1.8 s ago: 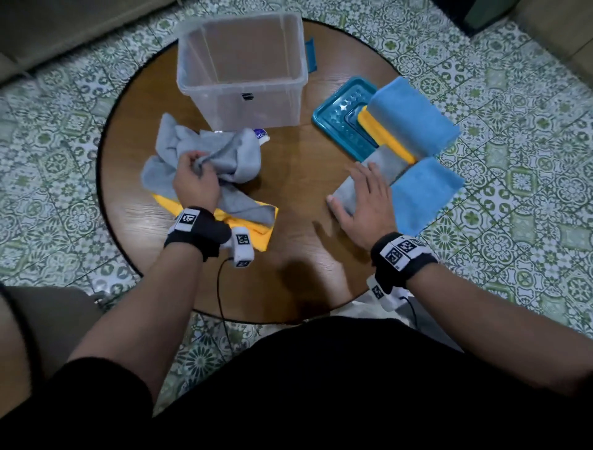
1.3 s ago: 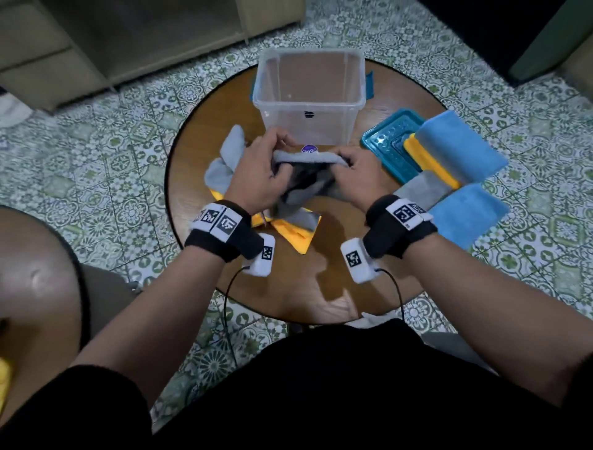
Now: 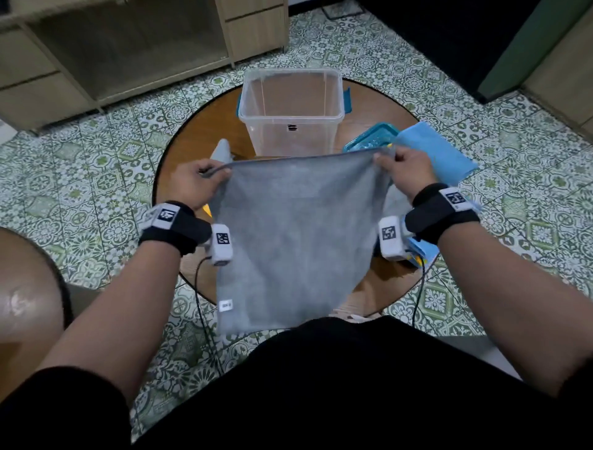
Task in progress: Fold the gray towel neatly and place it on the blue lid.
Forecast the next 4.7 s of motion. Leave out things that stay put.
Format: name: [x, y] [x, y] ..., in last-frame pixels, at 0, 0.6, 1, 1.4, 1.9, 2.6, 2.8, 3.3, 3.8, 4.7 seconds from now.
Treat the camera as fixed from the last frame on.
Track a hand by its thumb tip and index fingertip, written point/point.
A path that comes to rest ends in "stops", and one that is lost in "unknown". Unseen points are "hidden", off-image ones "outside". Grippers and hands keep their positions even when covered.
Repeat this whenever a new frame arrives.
gray towel: [298, 237] [298, 258] [299, 264] [294, 255] [292, 177] [295, 168] [289, 170] [290, 264] [301, 265] [308, 256]
left hand: [229, 168]/[227, 169] [236, 283]/[235, 280] [235, 245]/[223, 248] [230, 229]/[232, 239] [196, 162]/[193, 163] [198, 152]/[198, 160] [193, 162]/[192, 160] [221, 255]/[220, 243] [262, 246]/[250, 227] [299, 251]/[308, 247]
right hand: [374, 155]/[375, 166] [367, 277]/[366, 281] [356, 248]/[361, 253] [355, 223]/[359, 228] [385, 158]/[386, 157] [390, 136]/[394, 144] [386, 143]/[394, 146] [348, 242]/[356, 229] [331, 239]/[344, 225] [316, 223]/[316, 230]

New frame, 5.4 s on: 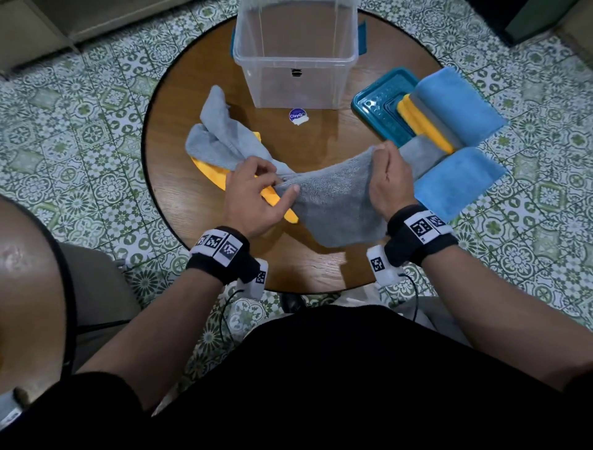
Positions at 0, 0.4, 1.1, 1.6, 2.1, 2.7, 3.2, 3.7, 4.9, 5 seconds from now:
gray towel: [338, 199] [324, 196] [311, 250] [311, 243] [311, 241] [336, 159] [405, 144] [399, 164] [401, 166] [410, 160]
left hand: [294, 184]/[280, 188] [295, 190]/[276, 156] [285, 283]/[281, 273] [282, 237]/[272, 244] [294, 228]/[278, 240] [339, 148]/[327, 132] [384, 149]/[373, 144] [379, 166]/[373, 163] [299, 196]/[281, 184] [285, 202]/[275, 188]
right hand: [380, 145]/[377, 162] [347, 163]/[370, 164] [341, 275]/[335, 267] [343, 233]/[343, 235] [337, 234]/[353, 239] [349, 187]/[330, 214] [432, 115]/[440, 107] [434, 136]/[431, 133] [395, 149]/[398, 145] [384, 162]/[386, 160]

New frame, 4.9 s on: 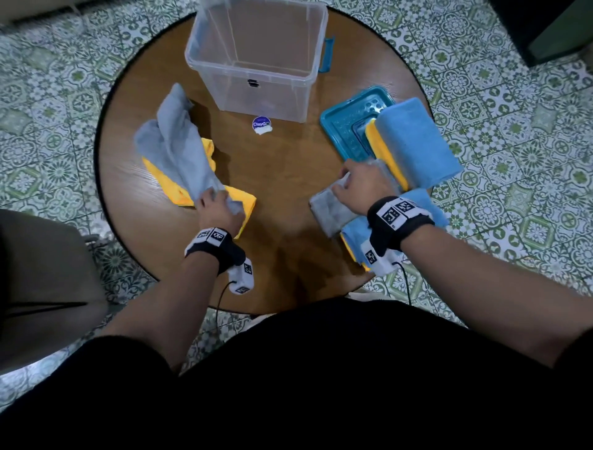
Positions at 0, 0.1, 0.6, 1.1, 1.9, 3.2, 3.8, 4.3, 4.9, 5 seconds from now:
gray towel: [343, 199] [354, 195] stops
gray towel: [181, 151] [178, 152] [175, 148] [215, 143] [240, 126] [241, 255] [237, 251] [243, 253] [247, 259] [247, 258]
left hand: [241, 212]/[226, 196] [226, 217]/[221, 199] [207, 195]/[207, 194] [169, 126]/[173, 150] [108, 129]/[128, 115] [156, 226]/[161, 238] [178, 236]/[163, 244] [188, 242]/[188, 248] [182, 261]/[174, 262] [183, 264]/[176, 260]
right hand: [335, 183]/[341, 177] [321, 195]/[325, 192] [269, 234]/[271, 223] [204, 116]/[210, 123] [324, 39]/[313, 57] [321, 236]/[322, 239] [296, 250]/[297, 242] [295, 276]/[301, 278] [319, 288]/[321, 280] [310, 285]/[308, 280]

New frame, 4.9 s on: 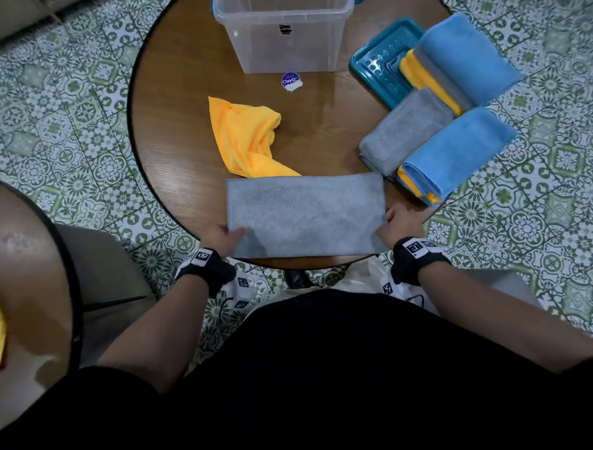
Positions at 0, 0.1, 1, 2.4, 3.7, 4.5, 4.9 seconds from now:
gray towel: [306, 215] [306, 215] [351, 212] [339, 199] [352, 217] [354, 218] [372, 187]
left hand: [245, 227]/[236, 230] [245, 230]/[236, 229] [308, 215]/[305, 212] [302, 214]/[293, 221] [317, 205]/[313, 199] [322, 206]/[302, 217] [349, 183]/[347, 175]
right hand: [386, 229]/[387, 220] [378, 227]/[375, 222] [368, 205]/[376, 187] [361, 244]/[355, 224] [370, 214]/[381, 222] [368, 216]/[383, 224] [377, 202]/[380, 238]

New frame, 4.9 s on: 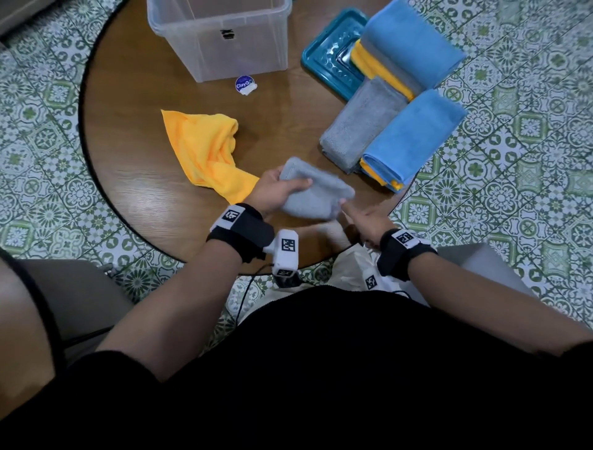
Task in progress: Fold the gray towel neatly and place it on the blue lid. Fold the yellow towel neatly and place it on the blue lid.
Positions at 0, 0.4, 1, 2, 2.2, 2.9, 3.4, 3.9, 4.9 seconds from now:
gray towel: [317, 190] [358, 111] [372, 102] [366, 109] stops
yellow towel: [208, 153] [208, 153] [208, 153] [208, 153] [217, 162] [243, 157] [256, 127] [263, 111] [245, 168]
left hand: [310, 183]/[308, 175] [330, 140]/[325, 107] [333, 118]/[333, 112] [244, 185]/[215, 197] [252, 199]/[243, 208] [198, 138]/[199, 133] [186, 105]/[181, 81] [228, 111]/[212, 92] [178, 217]/[180, 223]
right hand: [342, 197]/[352, 231] [373, 101]/[371, 99] [386, 81]/[400, 63] [324, 142]/[331, 130] [295, 176]/[296, 166] [223, 170]/[237, 130] [255, 59]/[263, 68] [256, 4]/[250, 11] [307, 185]/[321, 189]

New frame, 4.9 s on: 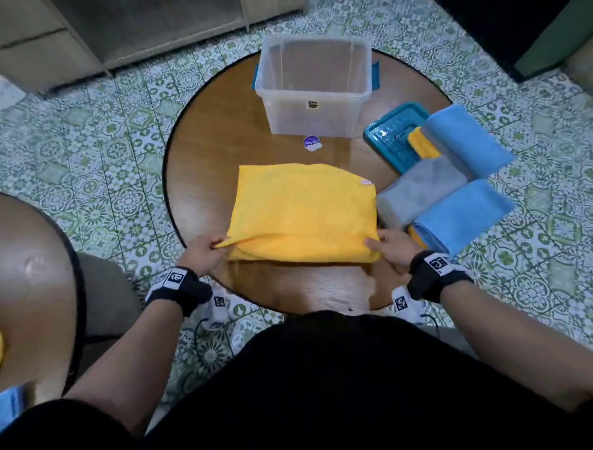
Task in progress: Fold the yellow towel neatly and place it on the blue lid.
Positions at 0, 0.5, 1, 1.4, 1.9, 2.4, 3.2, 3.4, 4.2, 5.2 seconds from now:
yellow towel: [304, 213] [296, 232] [286, 246] [294, 245] [288, 234] [286, 236] [290, 241] [307, 238] [329, 238] [326, 236]
left hand: [234, 244]/[234, 249] [220, 219]/[222, 226] [216, 229]/[211, 240] [227, 213]/[218, 222] [219, 223]/[214, 237] [236, 228]/[208, 241] [243, 236]/[236, 242] [286, 226]/[272, 221] [302, 237]/[289, 225] [303, 276]/[307, 263]
right hand: [358, 239]/[366, 246] [364, 220]/[369, 227] [353, 233]/[360, 243] [352, 228]/[361, 235] [349, 202]/[354, 214] [335, 239]/[332, 235] [342, 258]/[330, 256] [344, 230]/[333, 235] [359, 226]/[362, 223] [348, 266]/[338, 256]

